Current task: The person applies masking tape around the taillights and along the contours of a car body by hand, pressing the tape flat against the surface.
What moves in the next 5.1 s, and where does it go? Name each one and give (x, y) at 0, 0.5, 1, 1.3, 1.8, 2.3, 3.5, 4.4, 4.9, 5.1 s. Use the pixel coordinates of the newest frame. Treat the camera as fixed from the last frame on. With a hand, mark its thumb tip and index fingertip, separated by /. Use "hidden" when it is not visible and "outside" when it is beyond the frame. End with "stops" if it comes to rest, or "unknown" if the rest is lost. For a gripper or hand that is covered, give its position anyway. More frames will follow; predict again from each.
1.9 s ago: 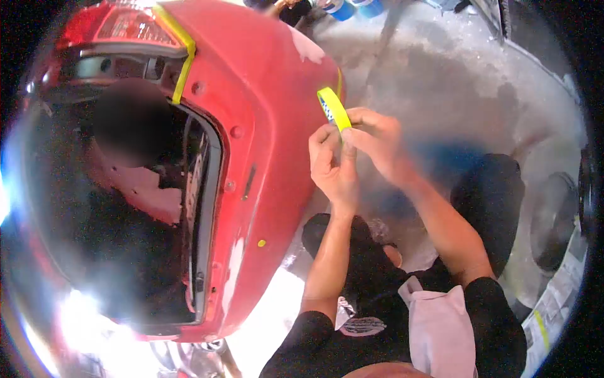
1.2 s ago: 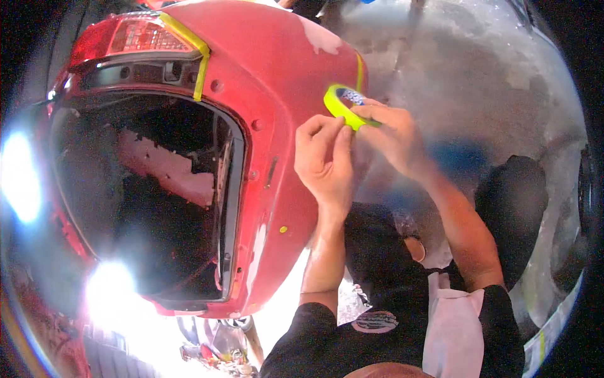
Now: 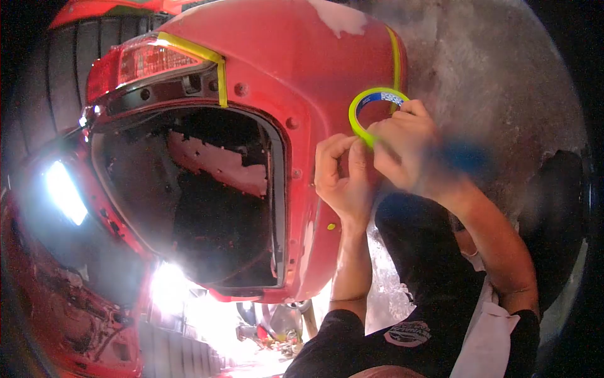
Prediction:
yellow-green masking tape roll: (379, 115) (378, 119) (382, 125) (380, 143) (373, 181) (370, 182) (352, 183) (356, 178) stops
small yellow tape piece: hidden hidden hidden (331, 144) (353, 158) (343, 147) hidden hidden hidden hidden
left hand: (360, 144)/(354, 141) (360, 142)/(355, 140) (369, 147)/(365, 146) (319, 151)/(320, 152) (324, 164)/(318, 153) (343, 153)/(342, 147) (225, 63)/(221, 60) (223, 65)/(221, 61) (226, 61)/(222, 60) (226, 60)/(222, 61)
right hand: (381, 146)/(377, 138) (380, 138)/(377, 126) (378, 135)/(384, 129) (381, 127)/(384, 127) (361, 163)/(363, 157) (355, 150)/(350, 151) (342, 165)/(336, 168) (346, 161)/(341, 164) (348, 157)/(342, 161) (349, 157)/(343, 160)

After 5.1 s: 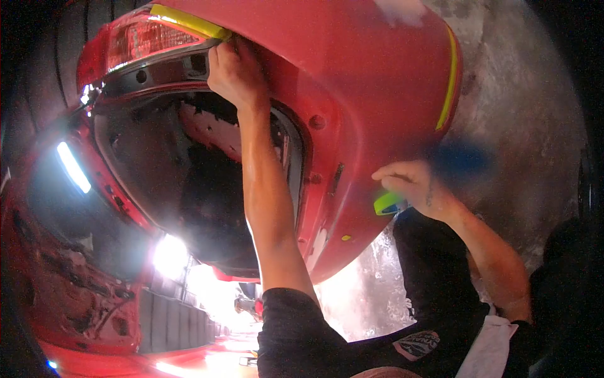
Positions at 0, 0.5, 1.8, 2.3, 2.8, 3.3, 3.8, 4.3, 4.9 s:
yellow-green masking tape roll: (391, 201) (392, 203) (258, 120) (261, 125) (362, 194) (373, 197) (385, 216) (388, 216) (391, 204)
left hand: (239, 38)/(233, 38) (238, 35)/(231, 39) (248, 71)/(230, 43) (203, 92)/(197, 83) (228, 42)/(219, 53) (223, 40)/(215, 52) (224, 40)/(211, 62) (209, 33)/(179, 18) (164, 71)/(136, 74)
right hand: (385, 181)/(376, 180) (386, 181)/(377, 181) (235, 93)/(232, 45) (235, 98)/(228, 52) (336, 156)/(305, 109) (351, 165)/(336, 154) (366, 188)/(356, 178) (369, 186)/(358, 173) (371, 178)/(359, 160)

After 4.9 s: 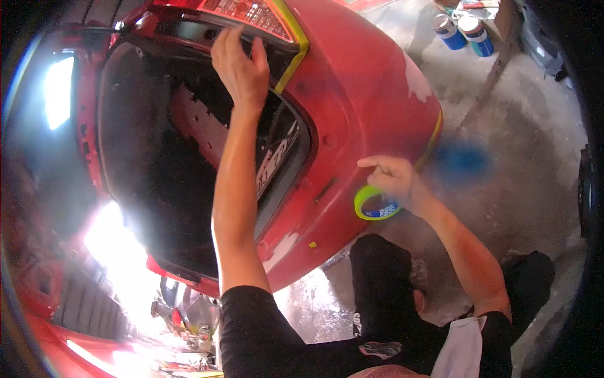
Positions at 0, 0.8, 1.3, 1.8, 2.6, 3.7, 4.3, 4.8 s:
yellow-green masking tape roll: (378, 201) (352, 195) (355, 190) (339, 211) (448, 190) outside outside outside
left hand: (260, 40)/(241, 26) (279, 86)/(260, 74) (302, 144)/(301, 126) (347, 232)/(342, 214) (455, 213)/(457, 201) unknown
right hand: (371, 178)/(362, 167) (362, 185)/(349, 159) (364, 193)/(357, 154) (353, 219)/(345, 208) (466, 201)/(468, 194) unknown

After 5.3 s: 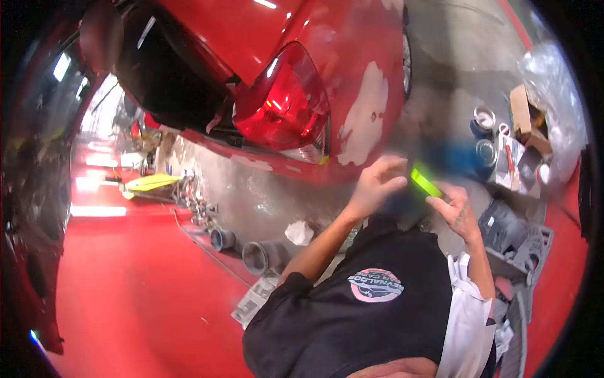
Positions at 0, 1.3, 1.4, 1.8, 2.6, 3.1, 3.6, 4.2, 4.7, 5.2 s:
yellow-green masking tape roll: (426, 183) (331, 125) (331, 118) (360, 62) (332, 20) (334, 16) (330, 24) (319, 40) (316, 30) (312, 27)
yellow masking tape strip: hidden hidden hidden (337, 78) (276, 58) (279, 53) (269, 63) (263, 70) (261, 66) (260, 66)
left hand: (405, 180)/(406, 165) (319, 139)/(319, 138) (313, 131)/(313, 131) (326, 90)/(326, 92) (240, 88)/(244, 98) (247, 82)/(249, 90) (236, 90)/(239, 98) (231, 92)/(234, 99) stops
right hand: (429, 201)/(430, 186) (348, 137)/(338, 123) (354, 130)/(342, 116) (390, 68)/(375, 57) (339, 4)/(319, 2) (341, 1)/outside (354, 14)/(320, 11) (343, 29)/(312, 28) (340, 20)/(303, 17) (337, 18)/(297, 15)

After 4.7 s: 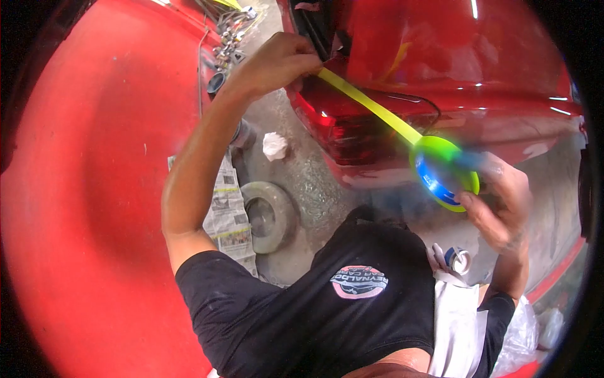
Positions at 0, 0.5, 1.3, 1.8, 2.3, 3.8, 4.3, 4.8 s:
yellow-green masking tape roll: (444, 174) (444, 177) (451, 190) (452, 186) (466, 166) (484, 146) (481, 154) (485, 156)
yellow masking tape strip: (369, 103) (368, 103) (382, 112) (386, 111) (392, 101) (398, 99) (392, 97) (405, 100)
left hand: (316, 62)/(313, 71) (314, 66)/(311, 73) (329, 70)/(323, 75) (331, 68)/(323, 71) (332, 66)/(324, 73) (324, 70)/(319, 77) (325, 73)/(314, 77) (329, 98)/(343, 84)
right hand: (465, 200)/(460, 155) (464, 203)/(457, 158) (472, 217)/(467, 172) (474, 212)/(468, 166) (490, 182)/(480, 142) (505, 160)/(486, 127) (498, 164)/(481, 134) (482, 148)/(475, 130)

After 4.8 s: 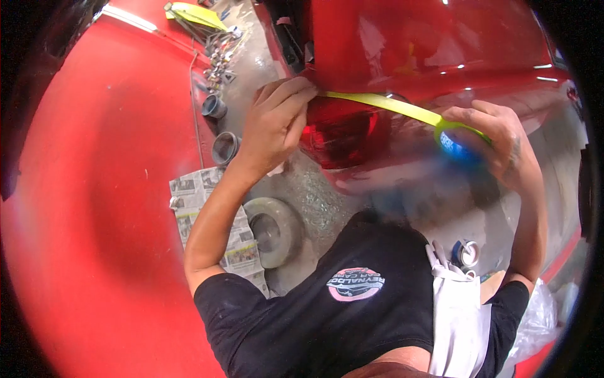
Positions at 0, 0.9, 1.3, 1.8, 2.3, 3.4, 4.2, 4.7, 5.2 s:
yellow-green masking tape roll: (463, 140) (463, 144) (469, 187) (462, 140) (458, 135) (466, 113) (488, 110) (475, 97) (473, 95)
yellow masking tape strip: (371, 99) (374, 92) (368, 91) (331, 56) stops
left hand: (304, 109)/(314, 93) (388, 118)/(400, 95) (380, 117)/(395, 96) (389, 130)/(400, 133) (406, 132)/(408, 138) (348, 96)/(346, 108) (380, 93)/(374, 106) (360, 92)/(355, 103) (359, 89)/(349, 102)
right hand: (459, 133)/(449, 116) (460, 137)/(449, 117) (466, 184)/(456, 162) (468, 154)/(462, 124) (467, 152)/(458, 126) (467, 111)/(449, 91) (486, 106)/(472, 89) (474, 96)/(457, 78) (470, 95)/(455, 78)

